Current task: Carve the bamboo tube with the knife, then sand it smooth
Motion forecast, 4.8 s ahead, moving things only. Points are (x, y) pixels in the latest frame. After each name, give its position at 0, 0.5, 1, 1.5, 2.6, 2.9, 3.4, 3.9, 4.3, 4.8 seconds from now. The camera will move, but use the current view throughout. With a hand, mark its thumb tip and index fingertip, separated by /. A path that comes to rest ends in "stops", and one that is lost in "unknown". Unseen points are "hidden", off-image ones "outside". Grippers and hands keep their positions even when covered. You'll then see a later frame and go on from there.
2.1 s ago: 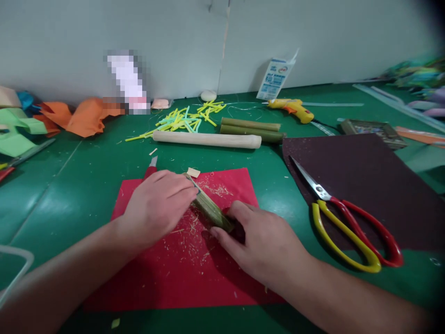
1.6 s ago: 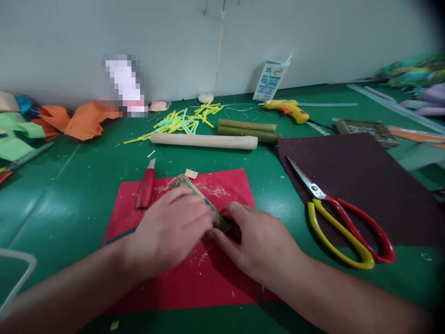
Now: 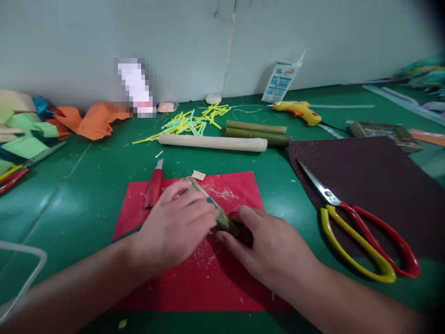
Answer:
short carved green bamboo tube: (220, 217) (218, 216) (221, 217) (214, 207) (214, 212) (209, 205) (210, 205) (212, 209) (215, 212) (216, 213)
blue-backed sandpaper strip: (128, 234) (126, 234) (135, 232) (127, 245) (200, 195) (139, 218) (137, 228) (203, 198) (207, 199) (211, 208)
left hand: (206, 215)/(215, 212) (206, 214)/(213, 212) (208, 218)/(215, 215) (204, 218)/(214, 214) (193, 199)/(202, 194) (174, 166)/(180, 166) (179, 170)/(188, 178) (199, 205)/(207, 196) (203, 208)/(209, 201) (204, 216)/(212, 209)

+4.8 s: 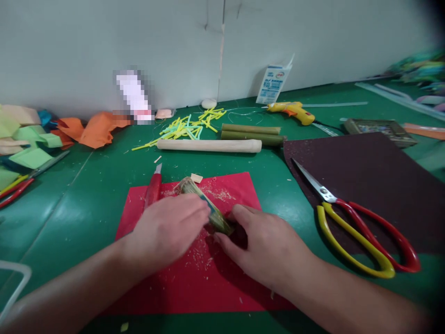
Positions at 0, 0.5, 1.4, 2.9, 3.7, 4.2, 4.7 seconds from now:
short carved green bamboo tube: (215, 215) (207, 200) (207, 201) (210, 204) (211, 209) (212, 209) (212, 205)
blue-backed sandpaper strip: (209, 210) (128, 243) (132, 246) (124, 244) (194, 193) (195, 191) (213, 213)
left hand: (202, 218)/(210, 210) (204, 218)/(213, 211) (203, 223)/(217, 212) (198, 223)/(211, 214) (190, 205)/(196, 193) (197, 208)/(202, 199) (205, 219)/(211, 211)

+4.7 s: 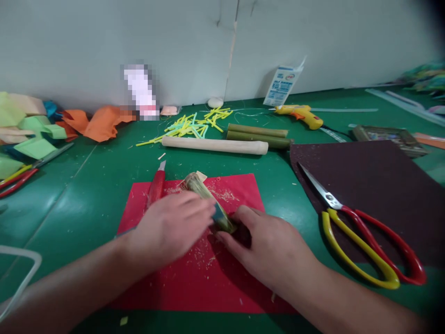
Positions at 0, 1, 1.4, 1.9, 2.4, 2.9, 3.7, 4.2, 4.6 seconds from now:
short carved green bamboo tube: (215, 205) (215, 210) (211, 202) (216, 209) (217, 212) (217, 211) (220, 211) (216, 210) (221, 217)
blue-backed sandpaper strip: (216, 213) (206, 195) (130, 243) (202, 192) (124, 227) (206, 196) (126, 238) (118, 235) (126, 242)
left hand: (208, 219)/(214, 211) (198, 213)/(211, 202) (201, 220)/(215, 209) (193, 201)/(206, 191) (198, 211)/(210, 202) (199, 215)/(213, 204) (195, 214)/(211, 204) (192, 207)/(204, 195) (200, 224)/(216, 213)

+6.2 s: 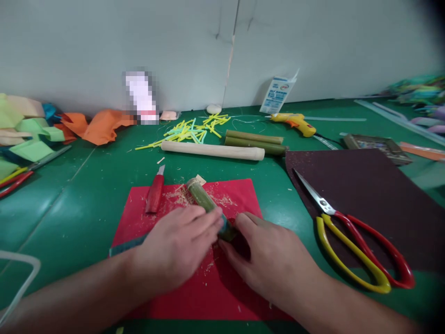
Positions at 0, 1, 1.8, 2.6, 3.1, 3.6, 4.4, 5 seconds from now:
short carved green bamboo tube: (210, 205) (216, 216) (221, 223) (214, 215) (219, 223) (215, 216) (218, 220) (207, 202)
blue-backed sandpaper strip: (128, 246) (117, 229) (218, 213) (115, 228) (218, 213) (205, 195) (127, 238) (128, 249)
left hand: (199, 219)/(214, 211) (197, 218)/(212, 206) (196, 225)/(215, 208) (195, 218)/(213, 206) (203, 223)/(215, 212) (198, 210)/(207, 198) (201, 223)/(216, 211) (202, 225)/(217, 214)

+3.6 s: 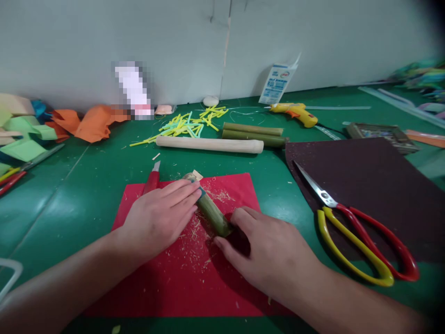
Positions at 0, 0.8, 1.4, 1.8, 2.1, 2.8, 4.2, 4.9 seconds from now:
short carved green bamboo tube: (212, 212) (216, 217) (204, 199) (214, 215) (213, 214) (218, 219) (205, 201) (211, 211)
blue-backed sandpaper strip: (201, 191) (120, 239) (120, 250) (207, 199) (207, 197) (118, 242) (119, 250) (201, 192)
left hand: (194, 207)/(203, 195) (198, 220)/(213, 208) (199, 222)/(213, 211) (196, 217)/(210, 206) (192, 211)/(206, 200) (196, 219)/(210, 207) (197, 220)/(213, 210) (195, 217)/(211, 205)
right hand: (222, 236)/(236, 234) (223, 236)/(234, 234) (223, 234)/(234, 233) (222, 235)/(234, 235) (222, 231)/(231, 226) (221, 233)/(231, 230) stops

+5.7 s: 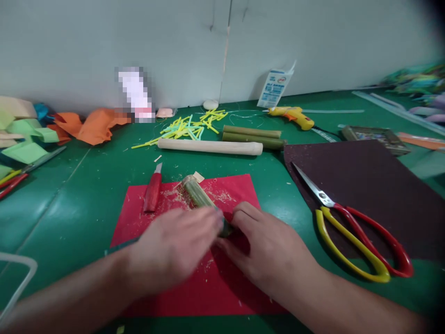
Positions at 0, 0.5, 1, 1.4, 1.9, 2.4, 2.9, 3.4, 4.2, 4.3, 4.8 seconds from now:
short carved green bamboo tube: (207, 202) (206, 203) (212, 212) (208, 206) (215, 215) (212, 214) (219, 221) (216, 218) (212, 212) (205, 204) (211, 211)
blue-backed sandpaper strip: (123, 246) (126, 251) (121, 231) (127, 254) (122, 235) (201, 193) (216, 214) (123, 243) (203, 193) (122, 253) (200, 188)
left hand: (200, 227)/(215, 214) (198, 221)/(213, 209) (198, 220)/(211, 206) (201, 228)/(218, 215) (198, 217)/(212, 205) (197, 219)/(212, 207) (196, 220)/(212, 208) (198, 221)/(211, 209) (198, 216)/(212, 205) (200, 221)/(215, 210) (193, 208)/(207, 197)

